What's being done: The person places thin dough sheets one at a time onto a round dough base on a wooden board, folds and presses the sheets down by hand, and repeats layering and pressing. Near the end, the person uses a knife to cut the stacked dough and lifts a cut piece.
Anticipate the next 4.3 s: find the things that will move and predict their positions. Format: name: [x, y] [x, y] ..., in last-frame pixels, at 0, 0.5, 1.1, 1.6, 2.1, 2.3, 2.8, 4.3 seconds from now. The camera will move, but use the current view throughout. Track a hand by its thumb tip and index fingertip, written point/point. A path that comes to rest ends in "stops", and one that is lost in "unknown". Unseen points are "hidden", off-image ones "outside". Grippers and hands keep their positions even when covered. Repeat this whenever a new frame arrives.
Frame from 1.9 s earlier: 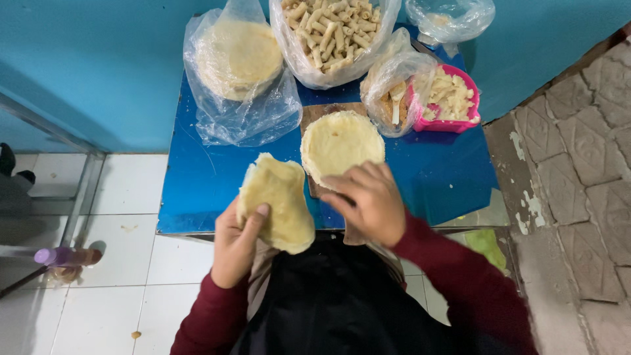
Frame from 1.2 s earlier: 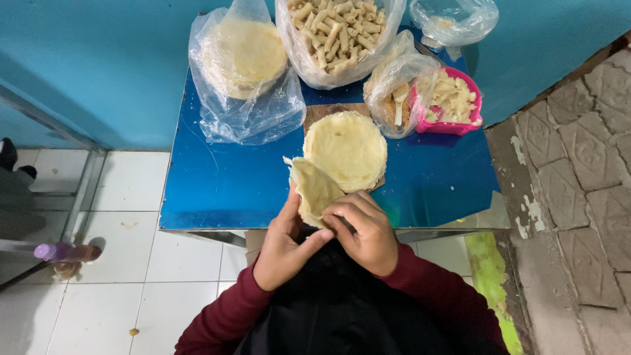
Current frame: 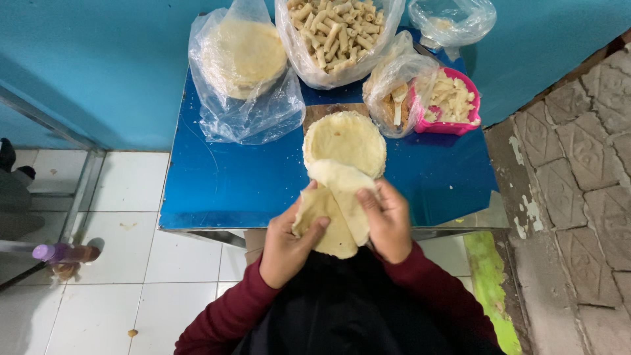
thin dough sheet: [325, 222] [236, 153] [265, 50] stops
thin dough sheet: [350, 192] [442, 198] [403, 203] [375, 194] [361, 206] [370, 180] [367, 192] [213, 208]
left hand: [326, 220]/[318, 187] [239, 158]/[220, 115] [357, 154]/[353, 138] [383, 224]/[381, 194] [351, 193]/[355, 194] [373, 209]/[374, 188] [338, 182]/[351, 181] [180, 180]/[204, 181]
right hand: [360, 192]/[354, 188] [465, 181]/[454, 182] [433, 199]/[419, 184] [380, 210]/[387, 178] [387, 208]/[402, 162] [363, 231]/[396, 168] [402, 187]/[377, 173] [465, 116]/[438, 93]

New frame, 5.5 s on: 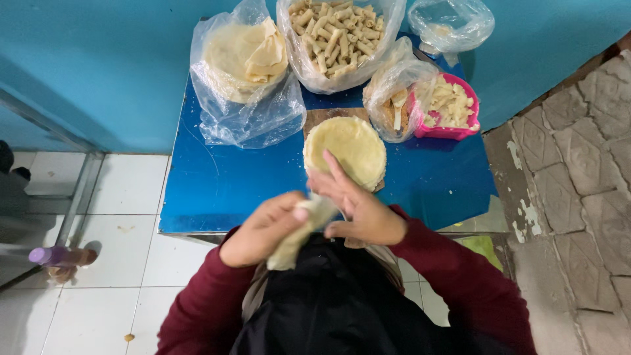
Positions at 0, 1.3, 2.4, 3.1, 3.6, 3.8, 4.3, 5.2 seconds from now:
thin dough sheet: [266, 54] [266, 54] [274, 51] [345, 102] [348, 103] [333, 98] [274, 79] [295, 84]
thin dough sheet: [299, 229] [344, 150] [344, 161] [344, 161] [344, 161] [344, 161] [344, 161] hidden
thin dough sheet: hidden hidden hidden hidden hidden hidden [396, 94] [346, 151]
left hand: [306, 211]/[313, 219] [326, 146]/[323, 113] [280, 64]/[267, 27] [335, 87]/[345, 85] [316, 85]/[324, 86] [294, 82]/[307, 83] [243, 47]/[261, 46] [279, 53]/[287, 58]
right hand: [330, 231]/[322, 163] [336, 185]/[343, 171] [348, 134]/[354, 131] [356, 109]/[357, 86] [380, 89]/[361, 85] [386, 87]/[364, 82] [428, 68]/[410, 63] [350, 209]/[338, 170]

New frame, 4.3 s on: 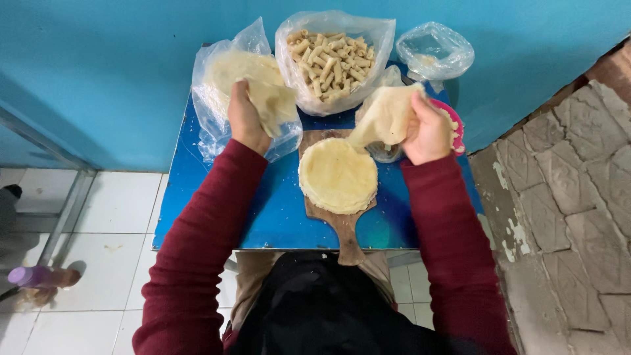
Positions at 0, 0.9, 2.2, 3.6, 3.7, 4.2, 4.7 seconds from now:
thin dough sheet: [270, 102] [289, 107] [274, 133] stops
thin dough sheet: [386, 116] [338, 170] [337, 189] stops
thin dough sheet: hidden hidden [364, 139] [368, 151] [368, 151] [374, 153] [357, 142]
left hand: [241, 71]/[259, 70] [276, 77]/[283, 82] [340, 144]/[348, 142] [341, 145]/[347, 148] [341, 149]/[352, 146] [344, 164]/[363, 139] [327, 128]/[343, 112]
right hand: [416, 94]/[398, 89] [344, 227]/[331, 188] [383, 97]/[387, 99] [394, 116]/[389, 116] [395, 115]/[389, 115] [398, 112]/[391, 115] [378, 119]/[373, 120]

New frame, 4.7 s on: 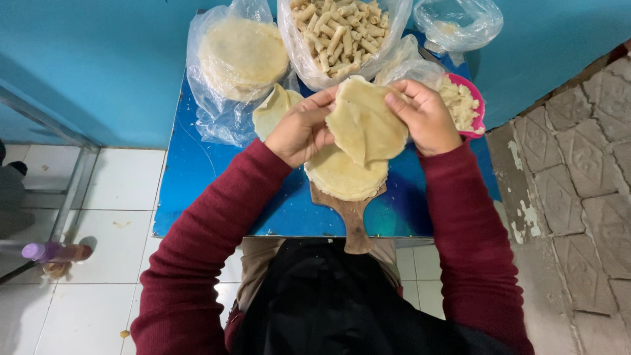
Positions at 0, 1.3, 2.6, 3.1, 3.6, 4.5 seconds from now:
thin dough sheet: [274, 110] [274, 110] [274, 110] [274, 110] [288, 116] [288, 119]
thin dough sheet: [366, 120] [367, 108] [344, 154] stops
left hand: [334, 106]/[352, 88] [339, 108]/[337, 79] [333, 193]/[334, 184] [333, 195]/[332, 186] [274, 121]/[262, 107] [270, 101]/[266, 104]
right hand: [390, 96]/[384, 96] [396, 95]/[391, 104] [382, 157]/[378, 149] [384, 156]/[382, 141] [386, 156]/[383, 141] [373, 131]/[370, 126]

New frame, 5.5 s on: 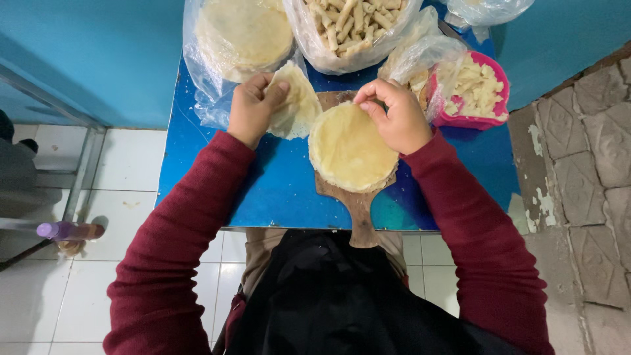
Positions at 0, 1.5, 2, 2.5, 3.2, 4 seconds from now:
thin dough sheet: [293, 102] [356, 142] [363, 137] [357, 139] [363, 140] [362, 136]
left hand: [285, 85]/[288, 83] [336, 137]/[326, 108] [357, 158]/[364, 118] [331, 120]/[345, 90] [335, 131]/[351, 119] [362, 161]/[359, 126]
right hand: [361, 104]/[361, 98] [369, 120]/[378, 116] [369, 168]/[372, 155] [374, 172]/[373, 167] [388, 155]/[387, 154] [377, 109]/[380, 108]

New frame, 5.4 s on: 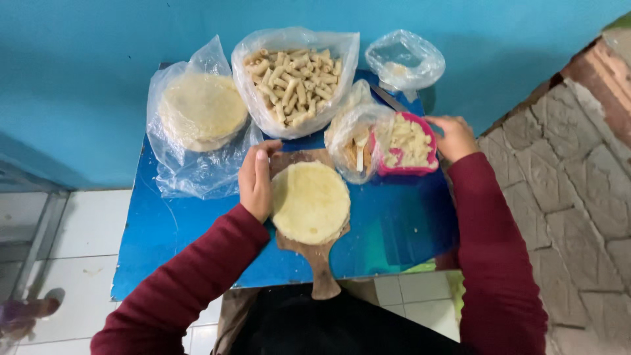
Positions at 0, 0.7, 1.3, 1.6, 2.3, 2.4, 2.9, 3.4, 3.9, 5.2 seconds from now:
round stack of dough sheets: [310, 202] [310, 202] [310, 202] [310, 207] [315, 208] [324, 210] [321, 221] [317, 208] stops
kitchen knife: [396, 104] [395, 113] [398, 108] [431, 130] [464, 195] [438, 197] [362, 179] [342, 159] [361, 200] [345, 204]
left hand: [261, 151]/[278, 145] [259, 184]/[277, 180] [277, 174]/[290, 174] [312, 189]/[294, 170] [330, 195]/[324, 187] [338, 194]/[336, 188] [300, 210]/[294, 191] [292, 215]/[275, 188] [347, 261]/[340, 190] [338, 249]/[339, 200]
right hand: [421, 127]/[419, 110] [421, 149]/[418, 136] [423, 144]/[422, 130] [449, 152]/[446, 132] [431, 230]/[423, 207] [406, 234]/[397, 209] [351, 222]/[352, 218] [350, 195]/[359, 174] [355, 230]/[360, 221] [352, 236]/[353, 232]

